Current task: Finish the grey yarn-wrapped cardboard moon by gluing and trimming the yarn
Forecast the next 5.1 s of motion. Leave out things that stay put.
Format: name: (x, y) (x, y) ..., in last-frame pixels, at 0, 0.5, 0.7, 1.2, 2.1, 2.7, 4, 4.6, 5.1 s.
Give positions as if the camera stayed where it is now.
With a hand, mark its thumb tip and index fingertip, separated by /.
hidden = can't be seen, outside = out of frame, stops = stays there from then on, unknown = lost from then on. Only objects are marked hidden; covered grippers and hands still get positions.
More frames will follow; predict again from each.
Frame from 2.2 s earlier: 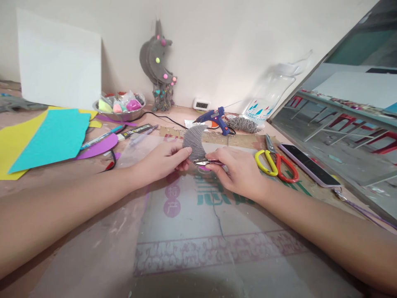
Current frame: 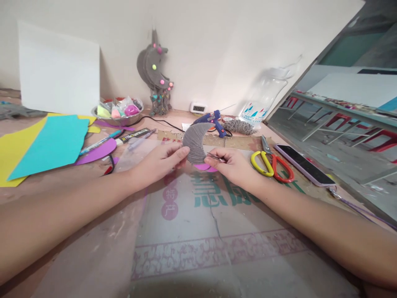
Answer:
left hand: (192, 150)/(186, 165) (195, 160)/(190, 167) (194, 160)/(188, 170) (195, 163)/(189, 172) (189, 158)/(189, 171) (188, 162)/(187, 172) (191, 151)/(187, 167) (194, 161)/(187, 172) (196, 168)/(190, 173)

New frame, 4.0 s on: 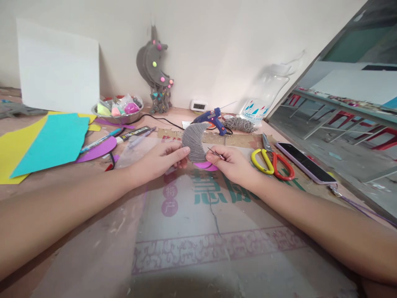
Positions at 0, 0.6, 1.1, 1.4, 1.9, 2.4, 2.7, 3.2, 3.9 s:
grey yarn-wrapped purple cardboard moon: (193, 143) (191, 144) (193, 144) (194, 146) (195, 143) (199, 138) (199, 139) (194, 158) (177, 132)
small metal thread snips: (217, 154) (216, 154) (216, 155) (216, 155) (216, 153) (219, 149) (219, 148) (210, 161) (228, 138)
left hand: (191, 149)/(186, 165) (194, 159)/(187, 170) (196, 165)/(190, 171) (194, 165)/(191, 171) (195, 159)/(192, 168) (184, 150)/(182, 156) (177, 134)/(178, 141) (197, 162)/(201, 163) (174, 130)/(167, 142)
right hand: (207, 156)/(213, 164) (205, 156)/(211, 165) (205, 156)/(208, 164) (205, 156)/(208, 164) (206, 155)/(210, 163) (209, 151)/(212, 159) (209, 150)/(213, 158) (201, 164)/(203, 170) (214, 145)/(215, 160)

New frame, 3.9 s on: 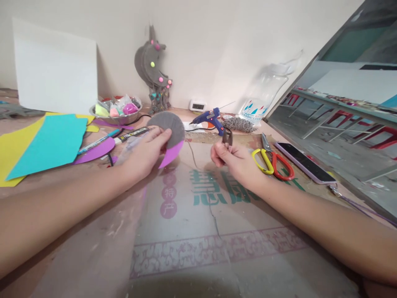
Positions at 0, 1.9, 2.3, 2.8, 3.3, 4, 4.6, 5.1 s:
grey yarn-wrapped purple cardboard moon: (176, 132) (174, 119) (202, 122) (203, 119) (199, 120) (201, 119) (198, 111) (198, 111)
small metal thread snips: (227, 138) (236, 119) (230, 128) (232, 124) (231, 128) (231, 126) (223, 136) (221, 136)
left hand: (173, 131)/(165, 143) (176, 120)/(165, 134) (196, 129)/(187, 147) (200, 136)/(177, 154) (198, 135)/(169, 152) (200, 138)/(183, 154) (197, 130)/(191, 147) (193, 131)/(186, 149)
right hand: (214, 145)/(214, 161) (229, 125)/(223, 148) (208, 136)/(216, 147) (218, 130)/(225, 147) (214, 137)/(220, 149) (225, 133)/(216, 143) (226, 143)/(220, 129) (224, 143)/(219, 129)

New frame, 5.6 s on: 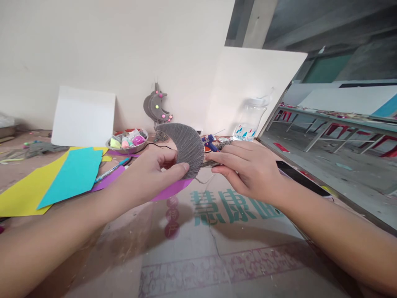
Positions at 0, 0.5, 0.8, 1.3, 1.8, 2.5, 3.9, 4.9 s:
grey yarn-wrapped purple cardboard moon: (190, 147) (190, 150) (191, 151) (191, 166) (193, 178) stops
small metal thread snips: (210, 164) (210, 165) (209, 166) (207, 175) (209, 190) stops
left hand: (187, 163)/(185, 175) (189, 163)/(176, 177) (189, 165)/(178, 178) (191, 177)/(182, 188) (192, 189)/(189, 199) (193, 189)/(186, 198) (193, 189)/(190, 197) (193, 190)/(191, 199)
right hand: (213, 169)/(208, 159) (213, 171)/(209, 160) (213, 171)/(209, 161) (209, 181)/(205, 173) (213, 193)/(208, 186) (210, 194)/(206, 186) stops

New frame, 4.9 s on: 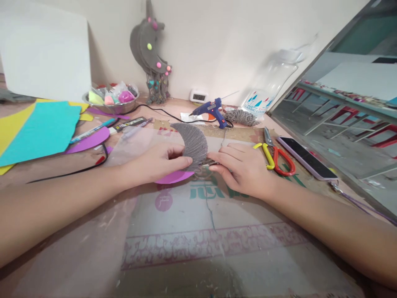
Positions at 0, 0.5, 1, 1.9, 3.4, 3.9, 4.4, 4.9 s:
small metal thread snips: (210, 163) (209, 164) (210, 162) (208, 162) (226, 196) (211, 158) (209, 161) (208, 161)
right hand: (212, 167)/(208, 157) (212, 168)/(207, 159) (213, 167)/(209, 156) (211, 167)/(207, 160) (221, 182)/(215, 180) (211, 164)/(208, 155) (209, 166)/(207, 157) (209, 166)/(207, 158)

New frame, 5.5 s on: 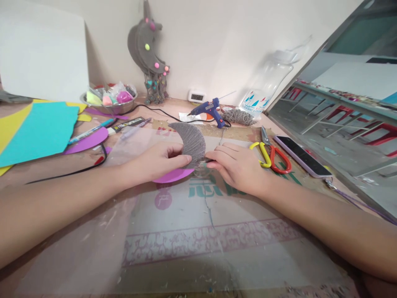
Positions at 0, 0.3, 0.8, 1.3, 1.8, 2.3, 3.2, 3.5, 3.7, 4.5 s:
grey yarn-wrapped purple cardboard moon: (194, 145) (194, 145) (193, 143) (194, 143) (199, 139) (200, 139) (203, 137) (201, 139) (200, 139) (189, 144)
small metal thread snips: (207, 161) (208, 160) (214, 157) (219, 153) (220, 150) (220, 149) (223, 143) (223, 144) (223, 145) (219, 166)
left hand: (193, 158)/(191, 167) (193, 157)/(191, 166) (192, 153)/(181, 164) (195, 153)/(181, 166) (196, 159)/(180, 169) (193, 161)/(178, 172) (195, 161)/(184, 172) (195, 157)/(185, 170) (196, 157)/(186, 169) (192, 150)/(191, 159)
right hand: (209, 164)/(206, 157) (207, 165)/(206, 157) (204, 170)/(205, 157) (208, 159)/(205, 152) (206, 154)/(213, 163) (208, 153)/(211, 160) (213, 148)/(213, 153) (212, 148)/(211, 153) (210, 149)/(210, 155) (214, 159)/(212, 158)

